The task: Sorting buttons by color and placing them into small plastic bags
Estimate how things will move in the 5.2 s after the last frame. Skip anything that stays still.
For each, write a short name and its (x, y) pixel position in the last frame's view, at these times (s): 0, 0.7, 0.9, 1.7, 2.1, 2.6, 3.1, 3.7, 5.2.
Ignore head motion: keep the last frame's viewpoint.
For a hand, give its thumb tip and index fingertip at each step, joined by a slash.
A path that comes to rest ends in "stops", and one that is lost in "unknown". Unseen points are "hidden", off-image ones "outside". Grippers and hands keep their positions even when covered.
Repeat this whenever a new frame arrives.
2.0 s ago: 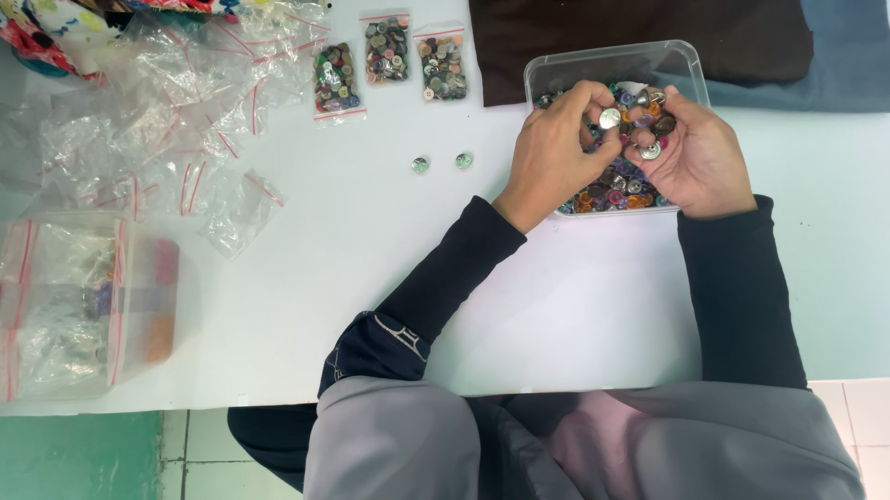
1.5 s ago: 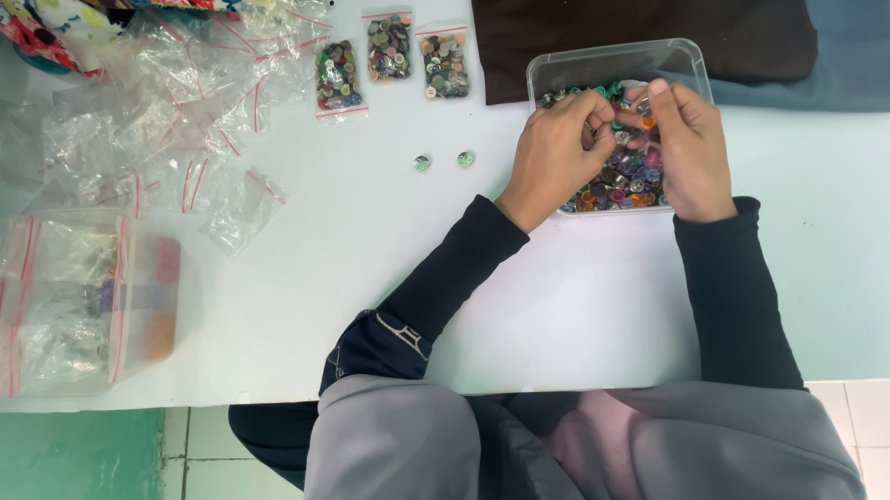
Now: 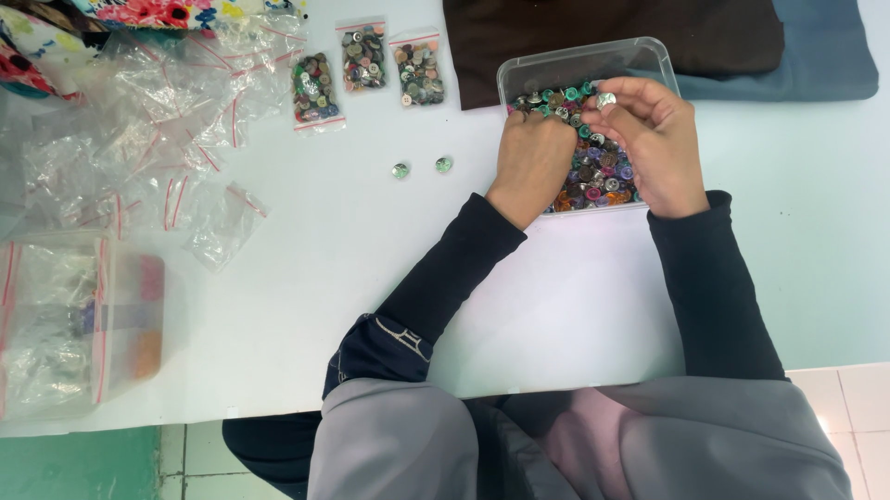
shiny silver button: hidden hidden (541, 111) (332, 190) (329, 186) (319, 188) (312, 186) (309, 188) (324, 174)
shiny silver button: (606, 100) (616, 91) (626, 84) (406, 287) (388, 256) (367, 220) (346, 184) (341, 185) (359, 169)
left hand: (548, 135)/(555, 157) (564, 129)/(559, 131) (541, 120)/(542, 106) (341, 196)/(334, 183) (339, 194)/(332, 174) (329, 192)/(323, 176) (322, 195)/(315, 174) (320, 197)/(313, 173) (550, 144)/(554, 137)
right hand: (599, 105)/(597, 86) (615, 94)/(612, 79) (621, 87)/(625, 70) (406, 240)/(394, 230) (400, 260)/(390, 257) (342, 189)/(338, 190) (356, 183)/(352, 181) (361, 192)/(355, 179) (565, 151)/(554, 114)

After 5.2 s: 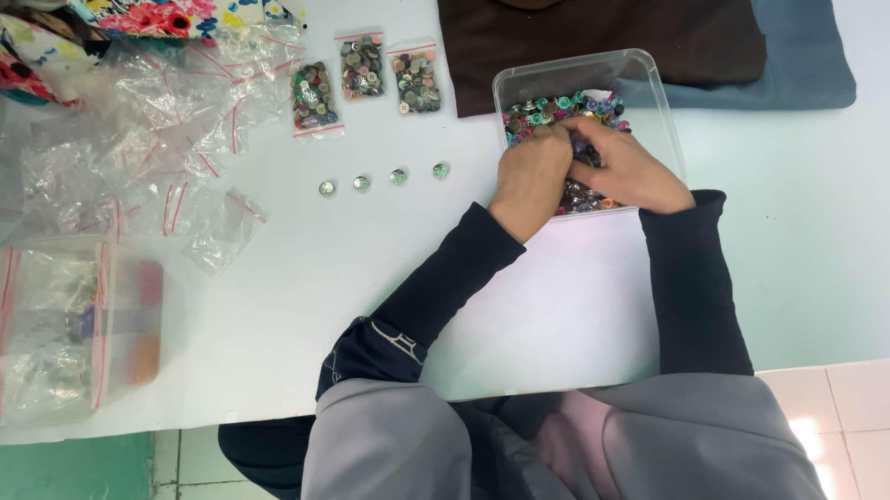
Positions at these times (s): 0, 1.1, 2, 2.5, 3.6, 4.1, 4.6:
shiny silver button: hidden (592, 120) hidden hidden hidden hidden (454, 172)
handful of mixed buttons: hidden (609, 139) (610, 128) (603, 122) hidden hidden hidden
left hand: (547, 155)/(551, 149) (581, 132)/(585, 116) (563, 124)/(567, 107) (563, 128)/(568, 112) (560, 117)/(571, 110) (563, 119)/(571, 103) (456, 179)/(459, 166)
right hand: (562, 163)/(551, 127) (598, 122)/(580, 98) (609, 96)/(586, 87) (613, 131)/(589, 78) (569, 166)/(565, 151) (572, 135)/(562, 130) (583, 118)/(553, 119)

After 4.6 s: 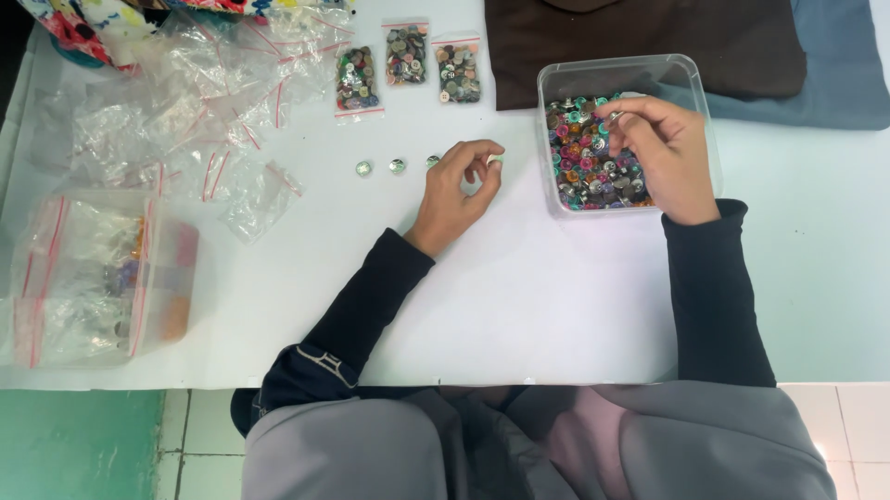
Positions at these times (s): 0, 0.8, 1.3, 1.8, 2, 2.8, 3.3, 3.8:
shiny silver button: (494, 160) hidden hidden (441, 181) stops
shiny silver button: (613, 117) (473, 198) (478, 178) stops
left hand: (496, 166)/(500, 154) (452, 198)/(450, 198) (440, 191)/(437, 195) (437, 188)/(438, 185) (438, 187)/(438, 183) (439, 187)/(440, 177) (506, 171)/(499, 144) (586, 172)/(588, 150)
right hand: (626, 115)/(597, 115) (476, 199)/(478, 194) (476, 190)/(479, 187) (485, 188)/(482, 180) (484, 189)/(481, 179) (482, 188)/(480, 172) (584, 156)/(575, 142) (587, 206)/(591, 159)

